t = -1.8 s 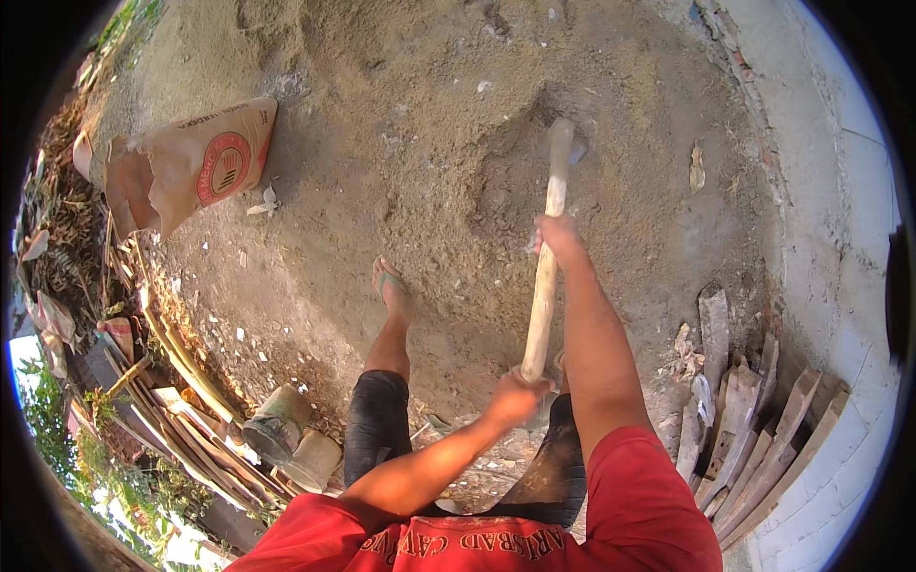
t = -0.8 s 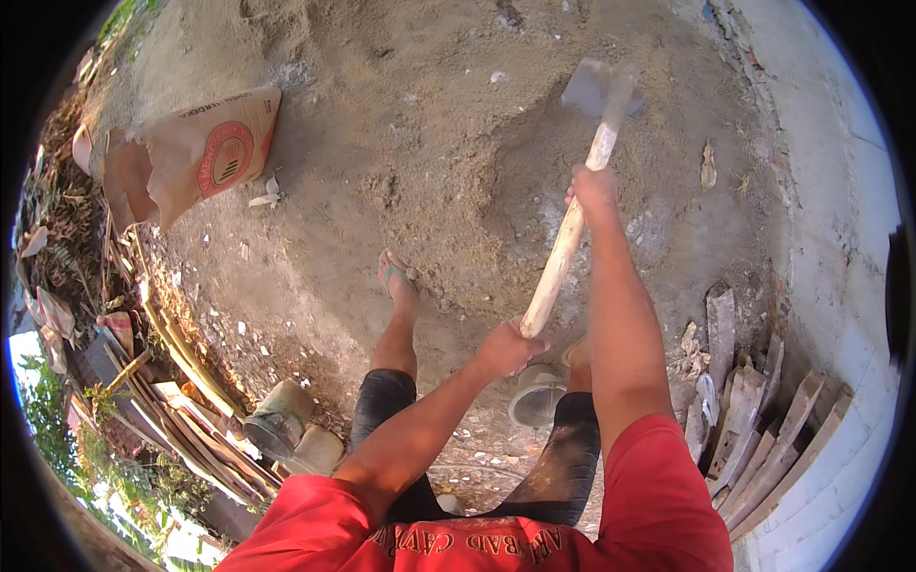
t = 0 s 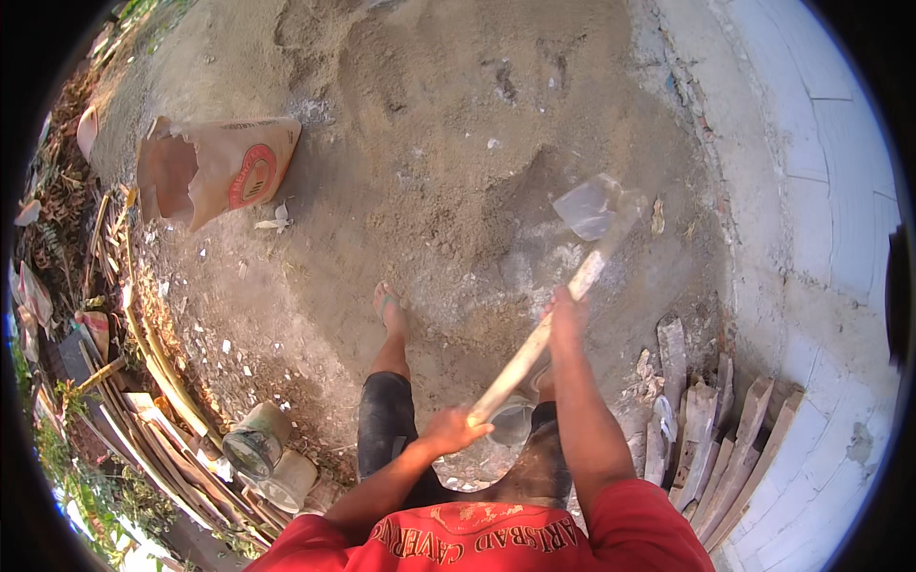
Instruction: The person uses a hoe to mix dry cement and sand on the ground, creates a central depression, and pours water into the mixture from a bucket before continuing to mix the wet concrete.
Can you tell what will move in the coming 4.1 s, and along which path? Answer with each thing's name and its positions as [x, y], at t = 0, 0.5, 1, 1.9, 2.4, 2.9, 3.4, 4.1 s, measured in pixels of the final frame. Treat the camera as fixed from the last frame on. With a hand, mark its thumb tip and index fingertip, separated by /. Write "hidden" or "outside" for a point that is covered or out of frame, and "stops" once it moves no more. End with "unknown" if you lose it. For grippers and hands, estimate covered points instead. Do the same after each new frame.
wooden-handled hoe: [578, 283] [625, 418] [491, 443] [381, 454] [372, 462] [383, 464] [378, 514] [381, 539]
left hand: [487, 431]/[474, 413] [319, 406]/[314, 391] [248, 382]/[253, 379] [291, 399]/[297, 373] [465, 441]/[463, 427] [507, 468]/[505, 456] [551, 468]/[547, 459] outside
right hand: [564, 287]/[568, 290] [610, 446]/[614, 455] [487, 503]/[495, 503] [348, 480]/[350, 477] [345, 485]/[343, 478] [345, 495]/[337, 492] [361, 539]/[349, 532] [373, 551]/[375, 549]

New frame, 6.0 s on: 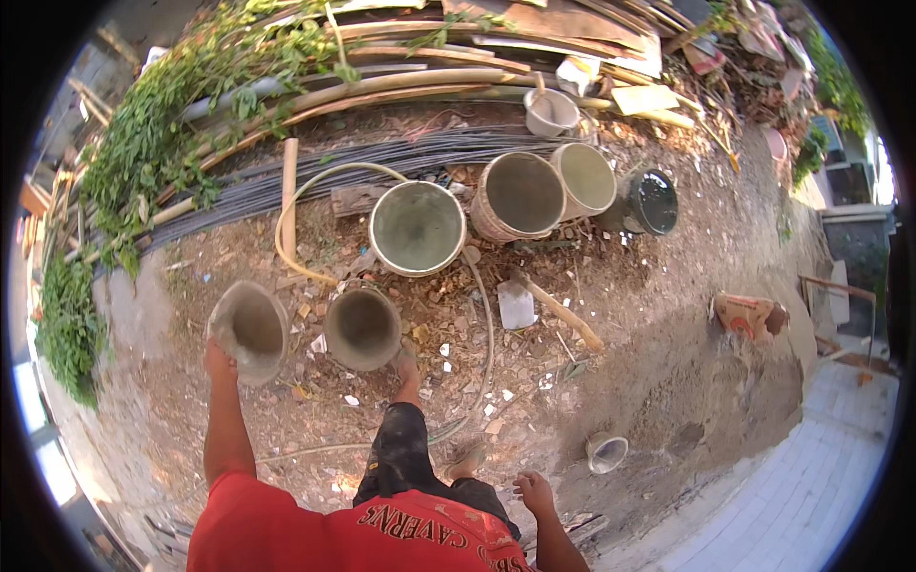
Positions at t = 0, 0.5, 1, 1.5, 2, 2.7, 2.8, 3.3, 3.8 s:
whitish cement-stained pail with wire handle: [249, 332] [365, 406] [664, 467] [660, 518] [669, 530] [699, 513] [702, 510] [726, 531] [709, 441]
left hand: [213, 334]/[215, 337] [354, 428]/[357, 427] [691, 517]/[685, 517] [706, 545]/[703, 544] [700, 543]/[692, 540] [714, 507]/[714, 505] [718, 506]/[719, 504] [730, 514]/[728, 513] [745, 448]/[739, 448]
right hand: [520, 476]/[517, 474] [537, 503]/[536, 500] [597, 513]/[587, 502] [654, 544]/[649, 543] [674, 556]/[671, 556] [727, 520]/[719, 529] [734, 516]/[725, 524] [759, 499]/[755, 508] [733, 450]/[730, 452]

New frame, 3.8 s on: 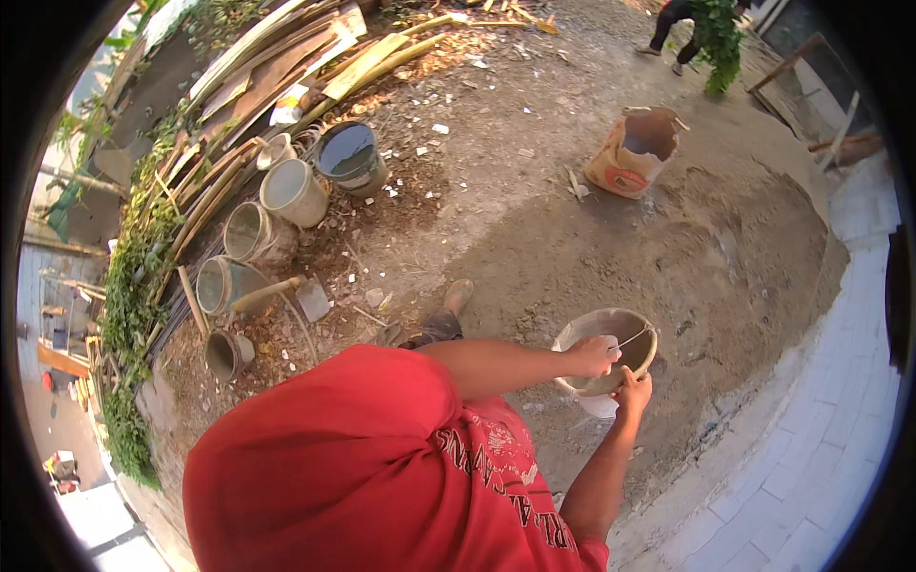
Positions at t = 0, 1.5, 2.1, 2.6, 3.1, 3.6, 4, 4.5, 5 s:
whitish cement-stained pail with wire handle: [605, 357] [253, 347] stops
gray-green pail with wire handle: [463, 418] [463, 418] [463, 418] [463, 418] [465, 429] [514, 500] [502, 427] [404, 285] [375, 187]
left hand: [612, 354]/[605, 359] [266, 360]/[266, 363] [359, 422]/[362, 405] [381, 474]/[372, 433] [396, 477]/[390, 441] [417, 453]/[412, 427] [465, 442]/[481, 419] [434, 299]/[434, 302] [363, 164]/[369, 167]
right hand: [622, 363]/[624, 368] [427, 363]/[439, 360] [446, 465]/[449, 464] [453, 492]/[459, 493] [446, 431]/[449, 434] [508, 498]/[506, 499] [489, 443]/[496, 436] [479, 331]/[498, 320] [475, 202]/[482, 200]

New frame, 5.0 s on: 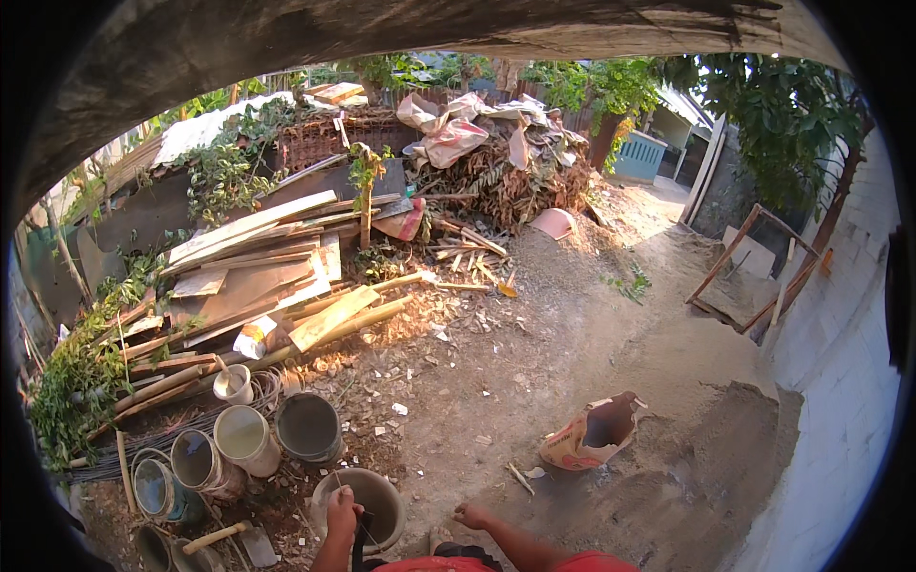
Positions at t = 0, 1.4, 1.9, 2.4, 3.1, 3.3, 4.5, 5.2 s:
gray-green pail with wire handle: [358, 511] hidden hidden [339, 503] [365, 518] [346, 519] hidden [304, 422]
left hand: [348, 489]/[352, 490] [328, 463]/[328, 471] [362, 441]/[360, 448] [376, 479]/[372, 482] [388, 485]/[385, 493] [380, 491]/[374, 502] [346, 511]/[347, 519] [291, 421]/[294, 420]
right hand: [450, 518]/[455, 512] [412, 434]/[419, 435] [451, 418]/[441, 420] [463, 391]/[460, 398] [462, 401]/[459, 408] [476, 376]/[471, 358] [410, 444]/[403, 441] [452, 384]/[455, 382]

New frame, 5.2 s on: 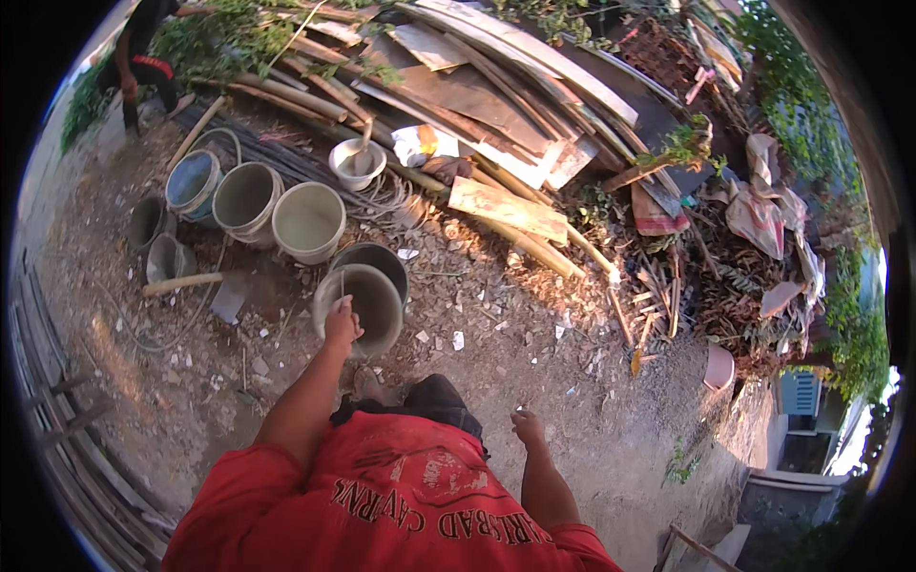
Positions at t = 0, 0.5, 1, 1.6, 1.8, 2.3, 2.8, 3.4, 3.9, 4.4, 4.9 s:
gray-green pail with wire handle: [358, 310] [404, 294] [373, 261] [368, 277] [367, 282] [373, 290] [362, 399] outside outside outside [385, 397]
left hand: [346, 299]/[353, 296] [393, 305]/[400, 304] [373, 291]/[375, 293] [361, 319]/[361, 314] [359, 318]/[361, 314] [375, 279]/[377, 282] [338, 402]/[344, 397] outside outside outside [379, 414]/[379, 409]
right hand: [511, 416]/[516, 413] [439, 293]/[445, 280] [390, 271]/[396, 266] [368, 297]/[374, 289] [370, 296]/[377, 289] [399, 261]/[400, 260] [360, 339]/[357, 338] outside outside outside [395, 363]/[390, 353]

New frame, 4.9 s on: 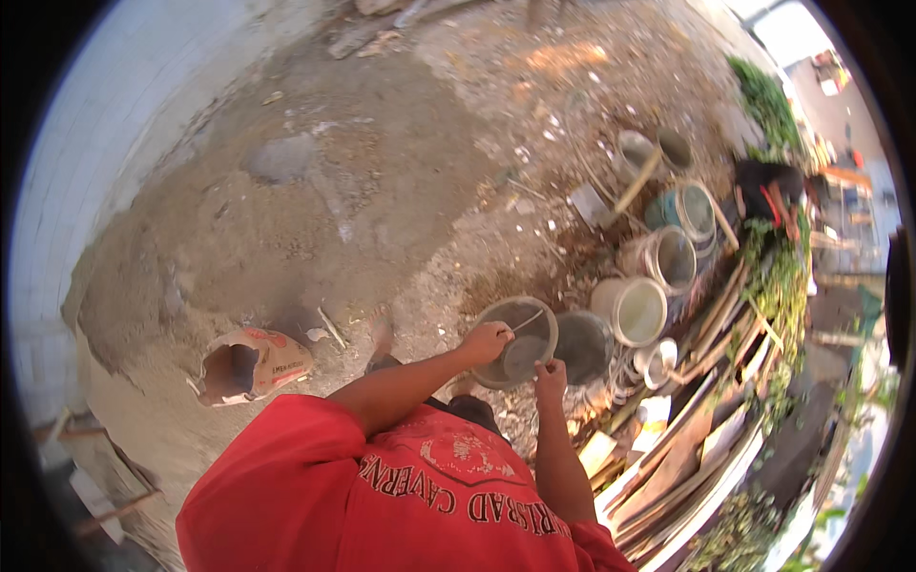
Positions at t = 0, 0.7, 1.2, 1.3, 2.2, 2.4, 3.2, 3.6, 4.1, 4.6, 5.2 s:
gray-green pail with wire handle: [512, 342] [602, 360] [587, 351] [586, 350] [569, 352] [576, 355] [337, 160] [249, 67] [154, 15] [294, 121] [508, 238]
left hand: [510, 335]/[509, 335] [554, 353]/[559, 350] [547, 343]/[551, 342] [547, 343]/[550, 342] [597, 366]/[592, 360] [605, 363]/[596, 357] [341, 122]/[351, 127] [230, 66]/[238, 62] [149, 75]/[157, 65] [289, 129]/[297, 126] [482, 230]/[483, 234]
right hand: [536, 363]/[544, 361] [580, 370]/[588, 368] [570, 359]/[577, 356] [570, 358]/[577, 355] [574, 383]/[575, 381] [582, 388]/[580, 385] [382, 150]/[389, 157] [236, 64]/[248, 65] [150, 72]/[149, 53] [315, 144]/[342, 123] [505, 245]/[496, 249]

